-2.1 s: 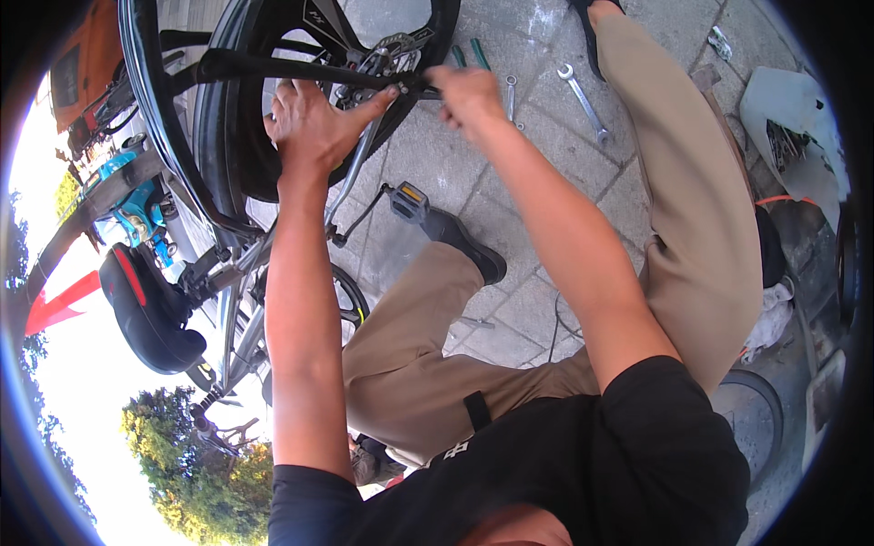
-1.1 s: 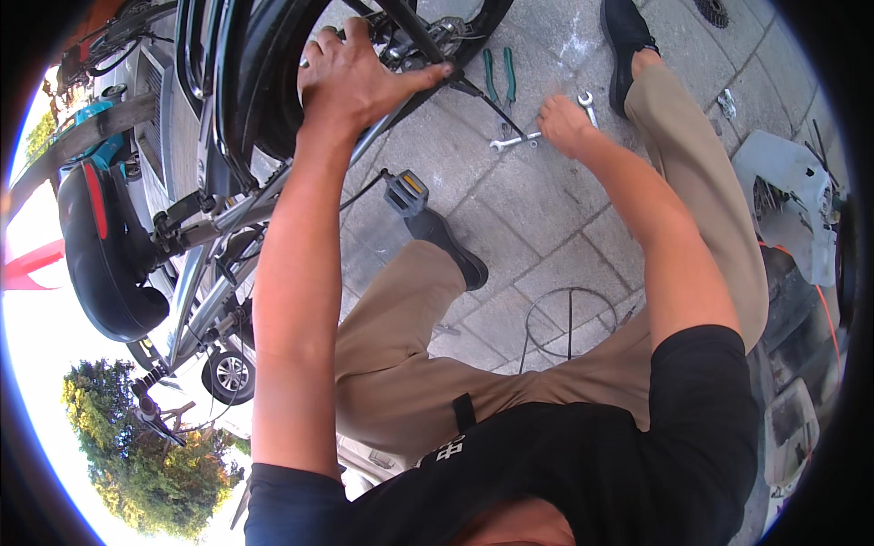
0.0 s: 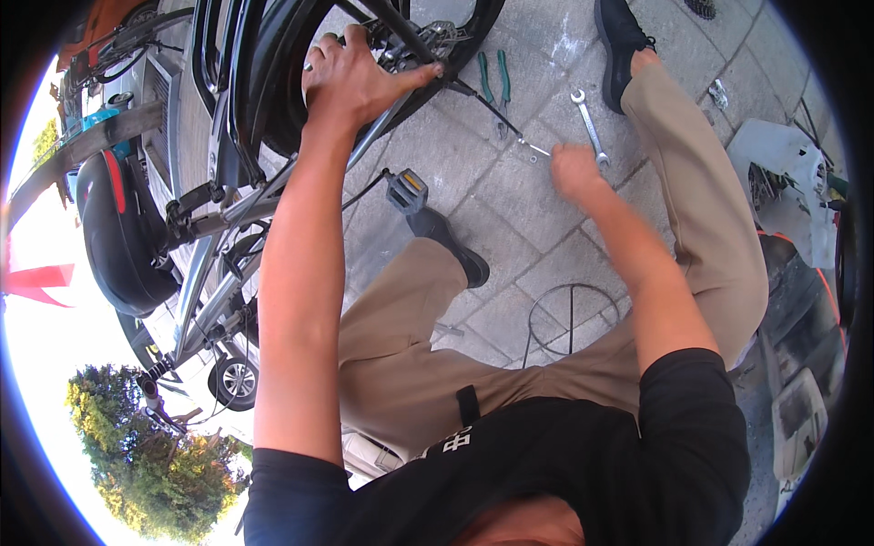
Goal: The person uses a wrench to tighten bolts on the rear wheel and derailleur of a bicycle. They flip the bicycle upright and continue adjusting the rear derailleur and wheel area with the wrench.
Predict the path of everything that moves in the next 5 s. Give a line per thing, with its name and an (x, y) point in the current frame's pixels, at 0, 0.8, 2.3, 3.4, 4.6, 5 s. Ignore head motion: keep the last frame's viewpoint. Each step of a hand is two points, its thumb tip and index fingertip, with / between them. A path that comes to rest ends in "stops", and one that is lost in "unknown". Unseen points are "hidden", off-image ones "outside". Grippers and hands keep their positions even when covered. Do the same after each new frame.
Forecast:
silver combination wrench: (545, 153) hidden hidden hidden (442, 113) (480, 85)
right hand: (563, 165)/(561, 153) (507, 44)/(512, 41) (488, 65)/(474, 66) (486, 72)/(491, 81) (424, 128)/(426, 140) (506, 106)/(518, 111)

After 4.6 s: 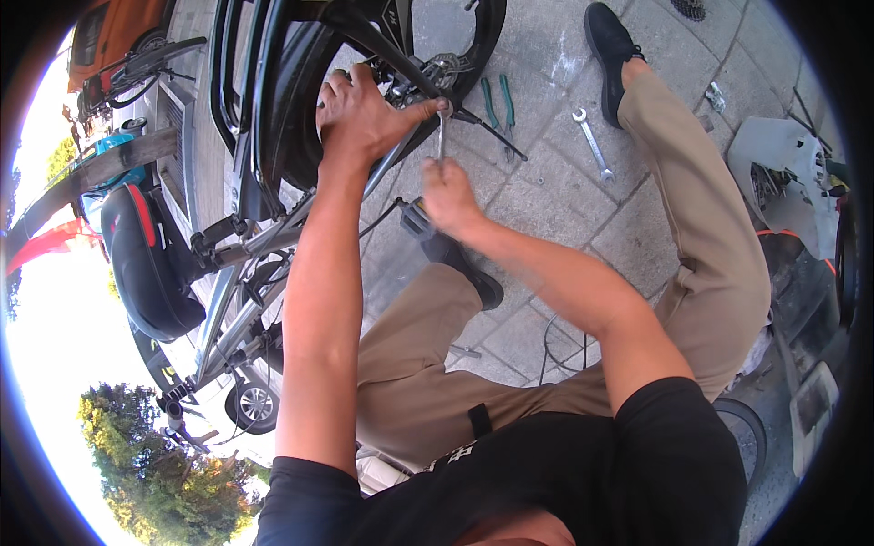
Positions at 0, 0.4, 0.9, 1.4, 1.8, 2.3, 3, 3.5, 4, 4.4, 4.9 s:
gray bicycle with black saddle and rear rack: (266, 243) (282, 239) (309, 230) (329, 229) (304, 266) (308, 217) (278, 241) (290, 246) (288, 253) (290, 241) (285, 248)
silver combination wrench: (441, 145) (492, 105) (492, 85) (496, 90) (498, 93) (500, 96) (540, 68) (485, 73) (487, 67) (497, 117) (543, 71)
left hand: (432, 110)/(364, 79) (435, 105)/(359, 70) (405, 114)/(390, 86) (267, 490)/(239, 465) (240, 325)/(220, 322) (238, 275)/(221, 266) (231, 233)/(212, 235) (228, 244)/(229, 251) (221, 238)/(221, 240) (231, 242)/(222, 247) (223, 236)/(223, 235)
right hand: (429, 157)/(431, 169) (503, 131)/(516, 134) (524, 86)/(524, 84) (499, 80)/(474, 82) (506, 73)/(480, 66) (504, 105)/(515, 101) (533, 81)/(547, 88) (516, 71)/(515, 62) (520, 64)/(512, 57) (492, 151)/(501, 142) (540, 78)/(558, 110)

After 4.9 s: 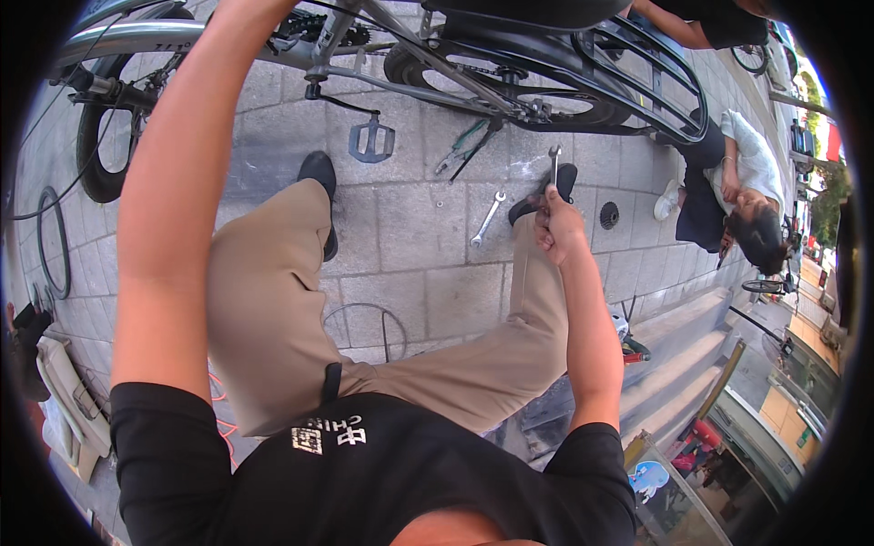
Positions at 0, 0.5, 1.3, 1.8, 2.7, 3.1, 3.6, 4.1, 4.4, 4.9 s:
gray bicycle with black saddle and rear rack: (328, 38) (328, 41) (326, 33) (352, 32) (320, 36) (319, 37) (330, 28) (312, 35) (320, 44) (336, 29)
silver combination wrench: (554, 179) (539, 152) (480, 147) (507, 192) (512, 147) (521, 154) (538, 166) (533, 133) (487, 147) (466, 195)
right hand: (551, 180)/(532, 197) (556, 170)/(561, 167) (473, 164)/(481, 163) (513, 196)/(492, 208) (515, 159)/(523, 161) (494, 101)/(483, 103) (546, 184)/(550, 181) (547, 148)/(553, 147) (473, 159)/(483, 161) (481, 179)/(462, 191)

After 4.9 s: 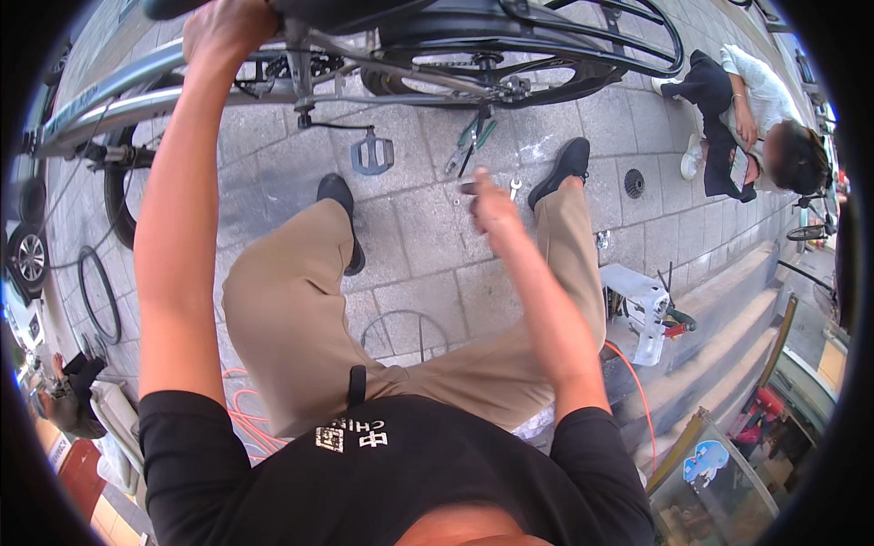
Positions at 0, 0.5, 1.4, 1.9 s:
gray bicycle with black saddle and rear rack: (299, 66) (291, 69) (277, 76) (292, 65)
silver combination wrench: (467, 188) (528, 123) (483, 129) (515, 117)
left hand: (254, 14)/outside (260, 8)/(243, 6) (216, 22)/outside (251, 14)/(232, 2)
right hand: (477, 169)/(464, 185) (544, 126)/(544, 126) (482, 134)/(488, 137) (530, 127)/(546, 131)

